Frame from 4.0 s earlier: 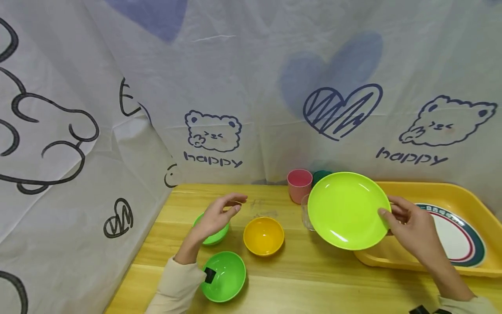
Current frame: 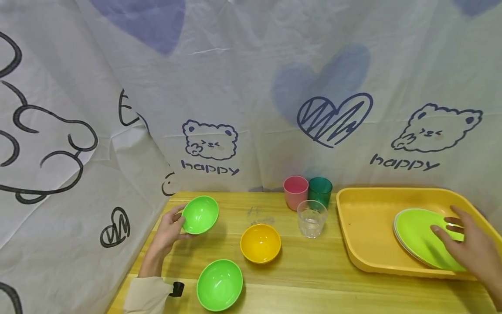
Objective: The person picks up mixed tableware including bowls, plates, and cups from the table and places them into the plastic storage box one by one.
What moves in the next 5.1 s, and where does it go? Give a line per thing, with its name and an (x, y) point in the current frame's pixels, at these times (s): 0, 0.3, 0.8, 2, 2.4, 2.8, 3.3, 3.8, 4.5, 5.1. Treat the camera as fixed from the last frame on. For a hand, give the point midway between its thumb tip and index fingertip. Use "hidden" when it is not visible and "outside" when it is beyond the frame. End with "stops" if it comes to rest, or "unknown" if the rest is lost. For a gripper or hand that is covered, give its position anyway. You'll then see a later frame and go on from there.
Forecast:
green bowl: (200, 215) (203, 213) (210, 208) (234, 213) (243, 212) (250, 211) (259, 213) (270, 216) (284, 221) (291, 224)
left hand: (189, 208) (192, 205) (198, 201) (220, 204) (228, 202) (234, 201) (243, 203) (253, 204) (267, 207) (274, 208)
right hand: (432, 212) (422, 210) (404, 205) (357, 204) (349, 201) (344, 199) (327, 200) (306, 202) (295, 206) (301, 207)

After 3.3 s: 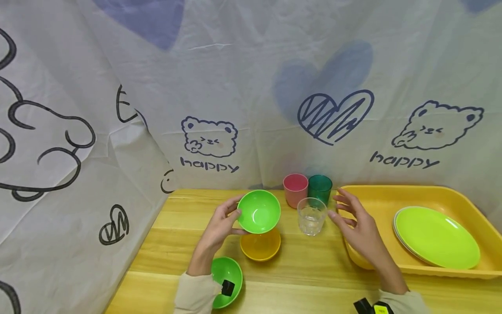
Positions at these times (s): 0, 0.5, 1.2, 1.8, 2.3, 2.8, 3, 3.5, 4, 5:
green bowl: (259, 211) (270, 213) (284, 219) (292, 222) (309, 224) (347, 223) (361, 221) (376, 213) (369, 207) (369, 209)
green bowl: (226, 280) (226, 280) (226, 280) (226, 280) (226, 280) (226, 280) (226, 280) (221, 287) (220, 286) (212, 256)
left hand: (243, 201) (253, 202) (267, 205) (274, 206) (266, 214) (240, 236) (235, 247) (231, 258) (228, 257) (210, 229)
right hand: (327, 198) (306, 200) (295, 204) (301, 205) (317, 205) (352, 203) (366, 200) (378, 196) (376, 199) (379, 193)

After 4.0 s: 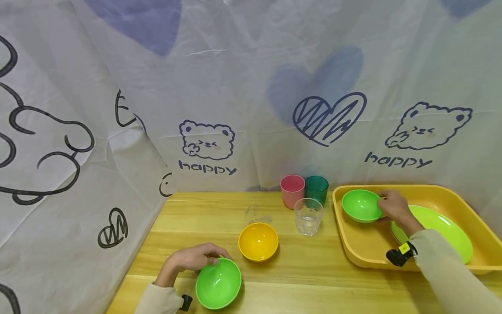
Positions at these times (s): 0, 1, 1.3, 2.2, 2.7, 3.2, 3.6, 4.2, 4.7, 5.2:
green bowl: (218, 283) (211, 255) (212, 241) (222, 205) (230, 199) (238, 199) (239, 198) (258, 203) (263, 206) (272, 212)
left hand: (226, 258) (209, 231) (206, 222) (208, 199) (215, 194) (222, 194) (224, 194) (241, 198) (246, 199) (254, 203)
right hand: (371, 199) (374, 192) (372, 191) (362, 190) (355, 186) (346, 183) (341, 185) (322, 190) (311, 195) (301, 200)

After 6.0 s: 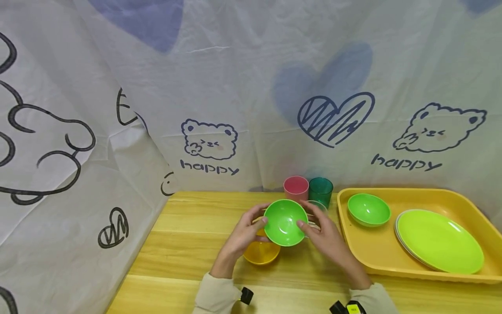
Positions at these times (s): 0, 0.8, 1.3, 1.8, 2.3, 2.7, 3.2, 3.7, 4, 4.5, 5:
green bowl: (285, 222) (288, 220) (321, 207) (355, 192) (371, 197) (372, 203) stops
yellow bowl: (262, 251) (262, 251) (262, 251) (261, 245) (261, 244) (256, 238) (248, 226) (241, 209) (238, 203) stops
left hand: (267, 208) (269, 207) (259, 213) (253, 224) (251, 226) (245, 221) (237, 212) (229, 200) (223, 196) stops
right hand: (294, 209) (299, 205) (329, 192) (362, 178) (377, 183) (378, 190) (378, 196) (383, 189) (379, 186) (366, 187) (363, 186)

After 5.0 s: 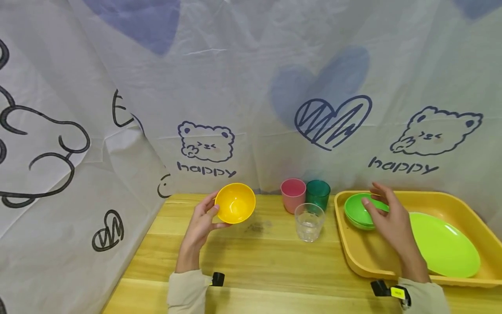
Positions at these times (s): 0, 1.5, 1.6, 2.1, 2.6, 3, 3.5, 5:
yellow bowl: (235, 203) (258, 212) (261, 213) (270, 218) (281, 224) (286, 227) (290, 228) (370, 199)
left hand: (221, 196) (243, 201) (245, 202) (254, 206) (265, 209) (270, 212) (273, 212) (301, 216)
right hand: (360, 189) (325, 197) (322, 199) (312, 203) (300, 208) (294, 213) (298, 211) (377, 186)

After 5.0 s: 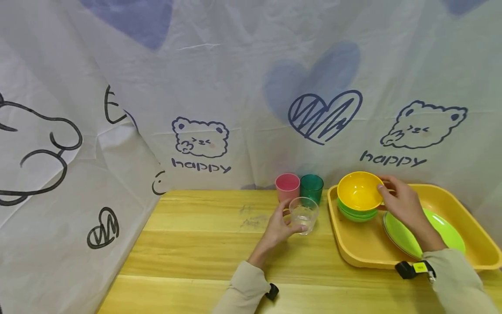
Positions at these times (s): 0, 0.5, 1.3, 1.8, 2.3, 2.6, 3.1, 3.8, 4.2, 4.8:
clear cup: (303, 215) (304, 215) (302, 216) (297, 213) (291, 206) (292, 204) (292, 201) (292, 200) (294, 201) (301, 205)
left hand: (296, 209) (297, 208) (296, 209) (291, 205) (284, 198) (283, 197) (281, 197) (282, 197) (284, 198) (291, 202)
right hand: (368, 179) (369, 184) (369, 190) (373, 187) (362, 182) (353, 183) (341, 187) (314, 195) (306, 198) (302, 202)

